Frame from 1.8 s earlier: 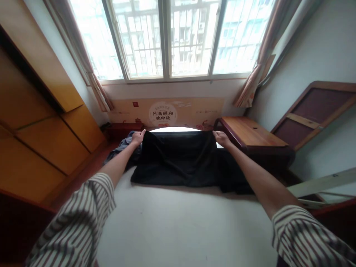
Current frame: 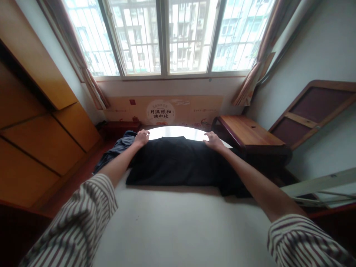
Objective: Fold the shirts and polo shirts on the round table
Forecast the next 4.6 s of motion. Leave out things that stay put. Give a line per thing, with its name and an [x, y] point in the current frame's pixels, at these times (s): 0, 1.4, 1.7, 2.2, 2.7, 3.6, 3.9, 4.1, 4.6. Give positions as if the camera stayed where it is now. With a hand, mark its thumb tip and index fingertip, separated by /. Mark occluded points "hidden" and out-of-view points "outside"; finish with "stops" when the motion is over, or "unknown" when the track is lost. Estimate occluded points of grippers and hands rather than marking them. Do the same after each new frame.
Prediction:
black polo shirt: [174, 162] [180, 207] [177, 219] [177, 215] stops
left hand: [149, 135]/[151, 135] [108, 249]/[119, 251] [118, 189]/[123, 183] [133, 168]/[131, 168] [130, 171]/[128, 169] [179, 174]/[177, 161] [180, 176]/[175, 167] [177, 175]/[173, 167] [174, 168]/[173, 164]
right hand: [203, 141]/[203, 138] outside [231, 195]/[228, 191] [218, 165]/[216, 163] [215, 167]/[215, 161] outside outside/[173, 266] outside/[176, 258] outside

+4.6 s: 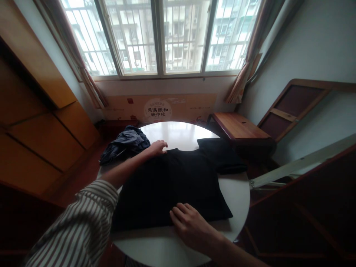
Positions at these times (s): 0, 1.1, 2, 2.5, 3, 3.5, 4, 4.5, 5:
black polo shirt: [171, 187] [173, 185] [171, 186] [172, 180] [166, 160] [172, 160] stops
left hand: [169, 154]/[169, 151] [183, 218]/[185, 211] [168, 213]/[176, 193] [152, 192]/[169, 183] [117, 134]/[122, 134] [145, 150]/[148, 150] [158, 176]/[164, 176] [153, 152]/[151, 147] [155, 161]/[152, 158]
right hand: [174, 226]/[172, 221] [170, 158]/[165, 154] [172, 158]/[169, 155] [174, 147]/[172, 145] [207, 126]/[201, 122] [192, 143]/[194, 140] [194, 144]/[189, 144] [187, 143]/[187, 139] [187, 140]/[188, 142]

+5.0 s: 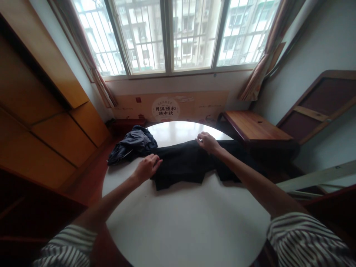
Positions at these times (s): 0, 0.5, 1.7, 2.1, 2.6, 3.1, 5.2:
black polo shirt: [181, 163] [179, 163] [176, 160] [178, 161] [177, 161] [174, 160] [179, 176]
left hand: [162, 164]/[159, 160] [153, 177]/[156, 180] [157, 142]/[156, 142] [166, 164]/[168, 155] [165, 155]/[166, 152] [160, 142]/[162, 143] [168, 147]/[166, 143]
right hand: [196, 142]/[197, 143] [203, 172]/[201, 170] [195, 146]/[196, 148] [193, 148]/[196, 143] [186, 149]/[189, 148] [187, 168]/[190, 171] [194, 187]/[195, 181]

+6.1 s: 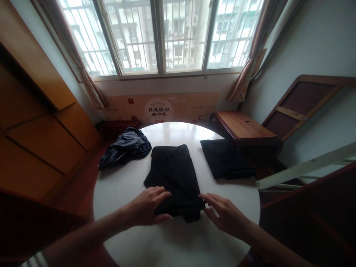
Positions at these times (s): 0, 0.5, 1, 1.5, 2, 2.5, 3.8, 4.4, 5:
black polo shirt: [174, 181] [175, 183] [173, 183] [172, 184] [175, 184] [175, 184] [171, 173] stops
left hand: [169, 214]/[172, 196] [157, 218]/[168, 213] [182, 160]/[186, 154] [173, 151]/[174, 146] [161, 172]/[157, 172] [157, 170]/[149, 160] [163, 190]/[166, 178] [146, 167]/[151, 164] [149, 159]/[148, 161]
right hand: [206, 208]/[197, 199] [211, 211]/[202, 211] [167, 202]/[163, 184] [180, 194]/[176, 187] [184, 170]/[189, 170] [192, 171]/[189, 167] [187, 156]/[193, 160] [191, 150]/[195, 158] [184, 148]/[191, 154]

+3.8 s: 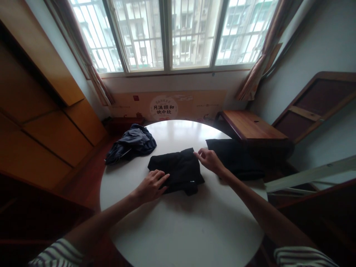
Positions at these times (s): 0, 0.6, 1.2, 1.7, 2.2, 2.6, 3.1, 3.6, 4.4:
black polo shirt: [176, 171] [176, 171] [176, 170] [176, 173] [179, 142] [180, 178] stops
left hand: [167, 187]/[171, 176] [151, 164]/[156, 162] [154, 157]/[153, 159] [162, 167]/[160, 163] [161, 153]/[165, 151] [163, 171]/[165, 171] [165, 159]/[164, 160] [177, 169]/[179, 161] [165, 186]/[179, 183]
right hand: [193, 155]/[199, 159] [196, 149]/[201, 157] [189, 147]/[196, 153] [188, 161]/[189, 156] [203, 156]/[191, 149] [204, 177]/[196, 169] [196, 162]/[198, 163] [179, 174]/[176, 162] [181, 166]/[184, 161]

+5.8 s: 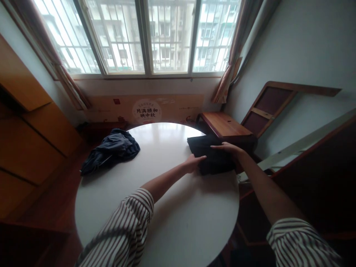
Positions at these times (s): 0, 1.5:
black polo shirt: [213, 157] [209, 150]
left hand: [208, 155]/[205, 154] [123, 147]/[124, 147]
right hand: [210, 147]/[214, 149] [170, 171]/[174, 176]

